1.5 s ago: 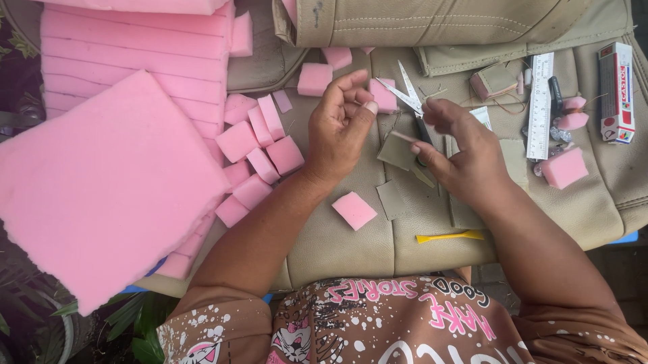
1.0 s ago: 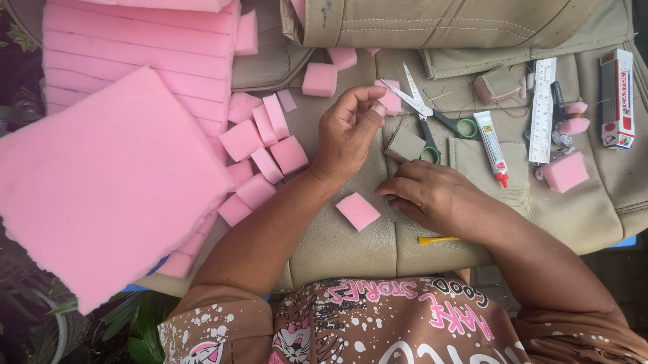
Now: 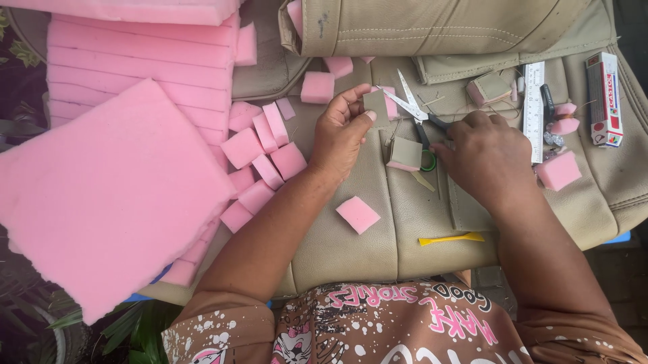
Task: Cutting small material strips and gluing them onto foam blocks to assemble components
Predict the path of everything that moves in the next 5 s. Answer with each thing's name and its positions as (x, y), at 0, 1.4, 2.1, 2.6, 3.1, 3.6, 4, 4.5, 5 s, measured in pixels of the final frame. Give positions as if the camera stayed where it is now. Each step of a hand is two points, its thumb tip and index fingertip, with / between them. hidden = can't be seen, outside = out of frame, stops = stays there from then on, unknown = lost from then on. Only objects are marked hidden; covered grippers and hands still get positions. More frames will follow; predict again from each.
black and green scissors: (421, 117) (412, 131) (399, 138) (398, 137) (402, 138) (425, 117) (436, 102) (434, 111) (411, 130)
small beige leather piece: (376, 107) (351, 89) (360, 105) (367, 109) (367, 109) (365, 119) (402, 131) (414, 142) (361, 89)
left hand: (373, 114)/(370, 88) (353, 95)/(341, 80) (371, 108)/(362, 94) (370, 101)/(371, 102) (382, 108)/(379, 111) (378, 114)/(372, 102) (403, 149)/(398, 89) (406, 149)/(417, 128) (362, 97)/(354, 81)
right hand: (436, 146)/(460, 141) (411, 184)/(428, 162) (401, 186)/(422, 169) (399, 185)/(421, 174) (401, 183)/(423, 173) (414, 163)/(425, 162) (418, 150)/(422, 137) (416, 149)/(425, 147) (406, 173)/(419, 163)

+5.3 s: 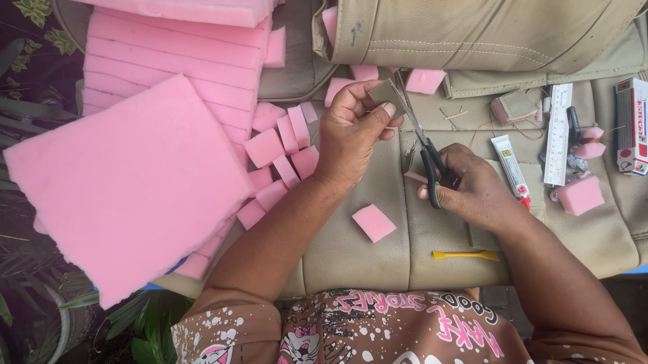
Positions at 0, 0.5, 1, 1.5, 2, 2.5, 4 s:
black and green scissors: (423, 142) (420, 144) (419, 147) (420, 147) (419, 145) (431, 139) (442, 142)
small beige leather piece: (388, 97) (391, 104) (388, 104) (386, 108) (388, 107) (405, 98) (422, 90)
left hand: (390, 107)/(380, 86) (395, 112)/(387, 90) (394, 114)/(387, 91) (399, 120)/(390, 90) (393, 118)/(387, 89) (405, 99)/(404, 107) (421, 96)/(433, 92)
right hand: (419, 188)/(434, 178) (416, 188)/(432, 182) (415, 189)/(434, 187) (418, 192)/(435, 187) (419, 189)/(440, 188) (428, 178)/(444, 183) (443, 194)/(436, 187)

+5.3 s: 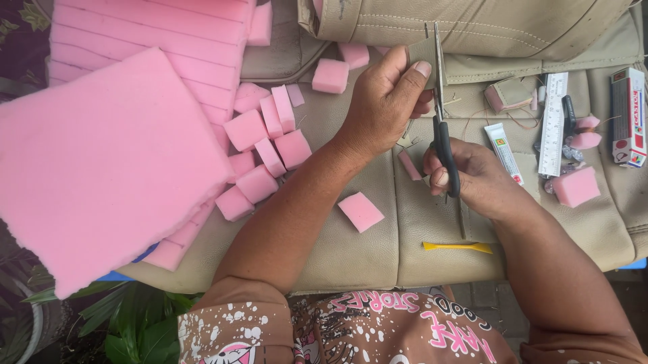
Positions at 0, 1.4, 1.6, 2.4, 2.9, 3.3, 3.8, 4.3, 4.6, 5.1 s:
black and green scissors: (439, 119) (435, 119) (437, 119) (436, 121) (436, 119) (435, 116) (458, 106) (468, 118) (393, 89) (393, 89)
glue tube with red nozzle: (503, 154) (503, 154) (503, 154) (503, 154) (503, 154) (503, 154) (503, 154) (503, 154) (503, 154) (509, 136)
small beige leather piece: (423, 59) (421, 73) (426, 74) (427, 76) (425, 74) (421, 73) (428, 77) (443, 138) hidden hidden
pink foam block: (422, 57) (422, 57) (422, 57) (422, 57) (422, 57) (422, 57) (403, 60) (387, 62) (370, 80) (370, 80)
left hand: (426, 66)/(413, 85) (417, 69)/(412, 90) (421, 74)/(416, 89) (425, 76)/(416, 89) (422, 75)/(412, 92) (422, 75)/(411, 92) (428, 66)/(434, 59) (444, 127)/(458, 124) (426, 157)/(442, 169) (410, 153)/(448, 147)
right hand: (432, 175)/(436, 173) (424, 172)/(431, 177) (424, 173)/(432, 174) (421, 171)/(423, 175) (427, 172)/(433, 176) (422, 170)/(431, 175) (442, 159)/(462, 145) (452, 153)/(448, 153) (505, 126)/(499, 125) (506, 151)/(512, 119)

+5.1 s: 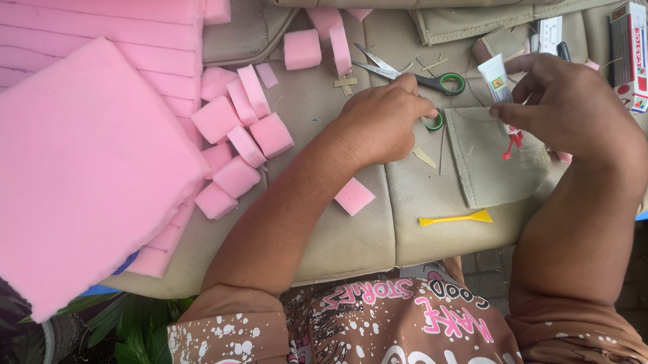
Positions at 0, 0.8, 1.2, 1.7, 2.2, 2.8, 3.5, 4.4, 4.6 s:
glue tube with red nozzle: (501, 96) (490, 93) (495, 94) (504, 79) (572, 65) (575, 88) (582, 125) (586, 118) (590, 124)
leather-covered pink foam block: hidden (450, 97) (471, 92) (471, 70) (432, 46) (426, 74) (442, 105) (440, 104) (436, 101)
left hand: (396, 127)/(436, 116) (446, 119)/(474, 41) (457, 107)/(473, 63) (464, 112)/(464, 36) (431, 72)/(441, 22) (426, 83)/(439, 47) (441, 114)/(463, 87) (437, 115)/(462, 86) (433, 111)/(457, 82)
right hand: (499, 113)/(503, 77) (467, 111)/(462, 87) (488, 101)/(468, 87) (482, 87)/(470, 65) (582, 64)/(583, 38) (552, 95)/(579, 71) (541, 125)/(579, 112) (543, 115)/(582, 106) (548, 122)/(589, 112)

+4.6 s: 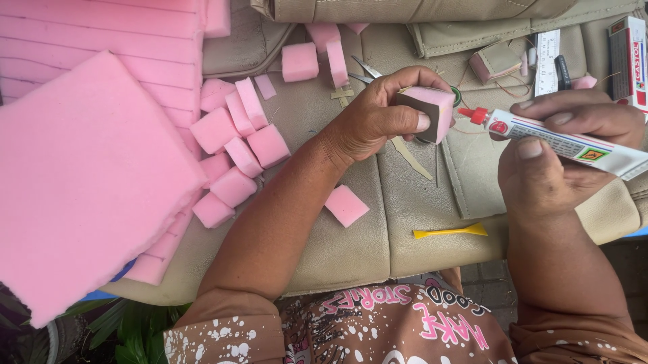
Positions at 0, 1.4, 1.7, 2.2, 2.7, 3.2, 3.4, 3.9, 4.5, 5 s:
glue tube with red nozzle: (562, 145) (533, 162) (530, 163) (539, 153) (564, 87) (554, 85) (550, 85) (534, 121) (526, 127) (526, 129)
small beige leather piece: hidden hidden hidden hidden hidden (387, 130) (398, 121) (436, 91) (444, 101) (448, 102)
leather-covered pink foam block: (425, 113) (416, 107) (416, 106) (416, 105) (422, 155) (408, 164) stops
left hand: (421, 124)/(446, 95) (414, 116)/(437, 85) (413, 115)/(437, 84) (414, 115)/(435, 83) (419, 174)/(431, 145) (366, 147)/(377, 142) (365, 132)/(372, 131) (428, 84)/(432, 79) (436, 93)/(443, 87) (441, 95)/(447, 93)
right hand: (530, 138)/(572, 128) (497, 152)/(522, 145) (496, 152)/(519, 147) (508, 144)/(528, 143) (562, 92)/(559, 72) (553, 89)/(548, 74) (546, 88)/(548, 74) (502, 107)/(537, 98) (495, 114)/(527, 112) (498, 114)/(527, 114)

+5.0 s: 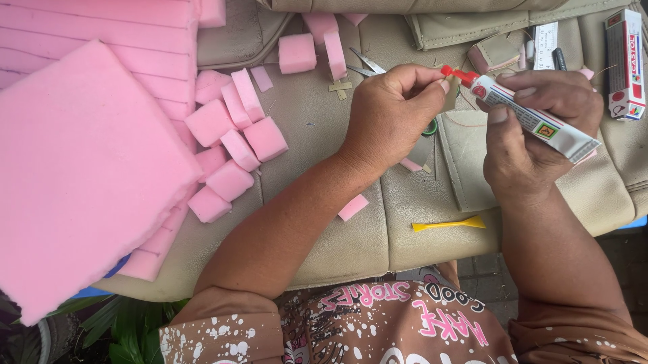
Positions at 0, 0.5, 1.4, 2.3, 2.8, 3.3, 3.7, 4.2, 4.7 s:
glue tube with red nozzle: (530, 118) (531, 116) (547, 74) (528, 116) (547, 105) (546, 108) (550, 113) (545, 118) (535, 128)
small beige leather piece: (450, 93) (448, 92) (457, 88) (435, 53) (451, 63) (452, 62) (452, 67) (454, 77) (448, 77)
left hand: (442, 86)/(448, 84) (438, 82)/(445, 79) (445, 80)/(450, 71) (423, 52)/(425, 41) (440, 66)/(442, 52) (441, 65)/(443, 53) (441, 69)/(445, 60) (443, 74)/(448, 67) (439, 72)/(445, 66)
right hand: (502, 104)/(531, 104) (501, 103)/(531, 103) (537, 66)/(540, 63) (515, 125)/(535, 100) (542, 101)/(559, 85) (540, 104)/(556, 90) (543, 106)/(563, 95) (533, 115)/(556, 103) (520, 123)/(546, 115)

